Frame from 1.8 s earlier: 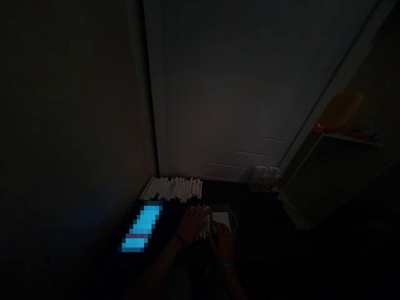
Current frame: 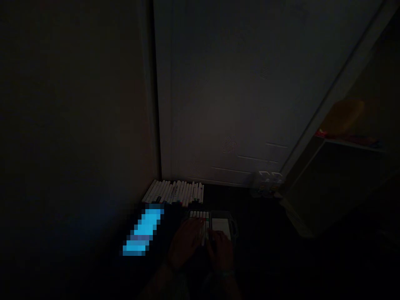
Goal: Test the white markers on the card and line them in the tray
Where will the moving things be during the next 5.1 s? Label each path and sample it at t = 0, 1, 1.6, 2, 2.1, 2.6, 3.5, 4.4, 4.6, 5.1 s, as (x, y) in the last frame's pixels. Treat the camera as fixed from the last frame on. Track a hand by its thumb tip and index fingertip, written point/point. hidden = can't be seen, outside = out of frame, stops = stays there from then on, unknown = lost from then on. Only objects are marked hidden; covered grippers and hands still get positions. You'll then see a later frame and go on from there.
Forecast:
white marker: (202, 193) (202, 193) (200, 191) (201, 191) (202, 193) (213, 225) (209, 230) stops
left hand: (202, 236)/(206, 224) (207, 248)/(210, 228) (205, 249)/(208, 228) (206, 248)/(208, 227) (205, 247)/(208, 228) (199, 239)/(201, 224) (197, 230)/(200, 225) (195, 226)/(198, 220) stops
right hand: (210, 240)/(210, 230) (219, 221)/(216, 214) (198, 197)/(201, 191) (201, 195)/(201, 191) (204, 194)/(203, 190) (230, 224)/(224, 224) (223, 228)/(219, 224) stops

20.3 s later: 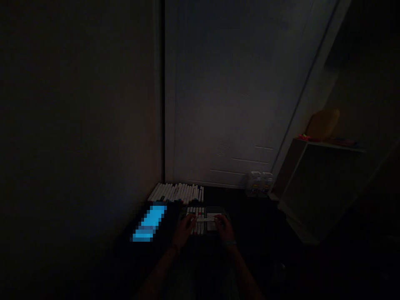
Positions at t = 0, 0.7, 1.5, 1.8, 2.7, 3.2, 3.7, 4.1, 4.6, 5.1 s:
white marker: (205, 220) (206, 220) (206, 220) (206, 220) (206, 220) (205, 220) (206, 220) (206, 220) (204, 218) (213, 225)
left hand: (195, 219)/(197, 218) (196, 220)/(198, 218) (196, 220)/(198, 218) (195, 221)/(198, 218) (195, 220)/(197, 218) (195, 220)/(197, 218) (196, 221)/(198, 218) (195, 220)/(197, 217) (194, 218)/(197, 216) (214, 227)/(217, 222)
right hand: (217, 219)/(215, 218) (219, 218)/(214, 218) (219, 219)/(214, 218) (219, 218)/(214, 219) (219, 218)/(215, 219) (219, 218)/(214, 219) (219, 218)/(214, 218) (218, 219)/(214, 219) (214, 222)/(213, 218) (212, 228)/(210, 221)

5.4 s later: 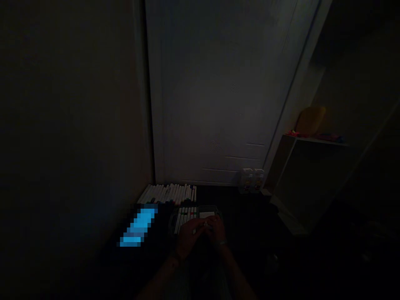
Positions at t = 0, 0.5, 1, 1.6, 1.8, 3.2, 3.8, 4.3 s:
white marker: (204, 225) (200, 217) (204, 223) (203, 223) (201, 224) (202, 221) stops
left hand: (205, 227)/(206, 222) (200, 201)/(199, 198) (199, 214)/(201, 212) (200, 229)/(202, 220) (199, 229)/(201, 221) (198, 226)/(200, 222) (200, 225)/(200, 222) (199, 223)/(199, 220)
right hand: (205, 227)/(202, 221) (200, 232)/(202, 217) (206, 226)/(202, 219) (204, 225)/(202, 221) (203, 225)/(201, 223) (204, 224)/(203, 220) (214, 216)/(212, 216) (217, 214)/(214, 217)

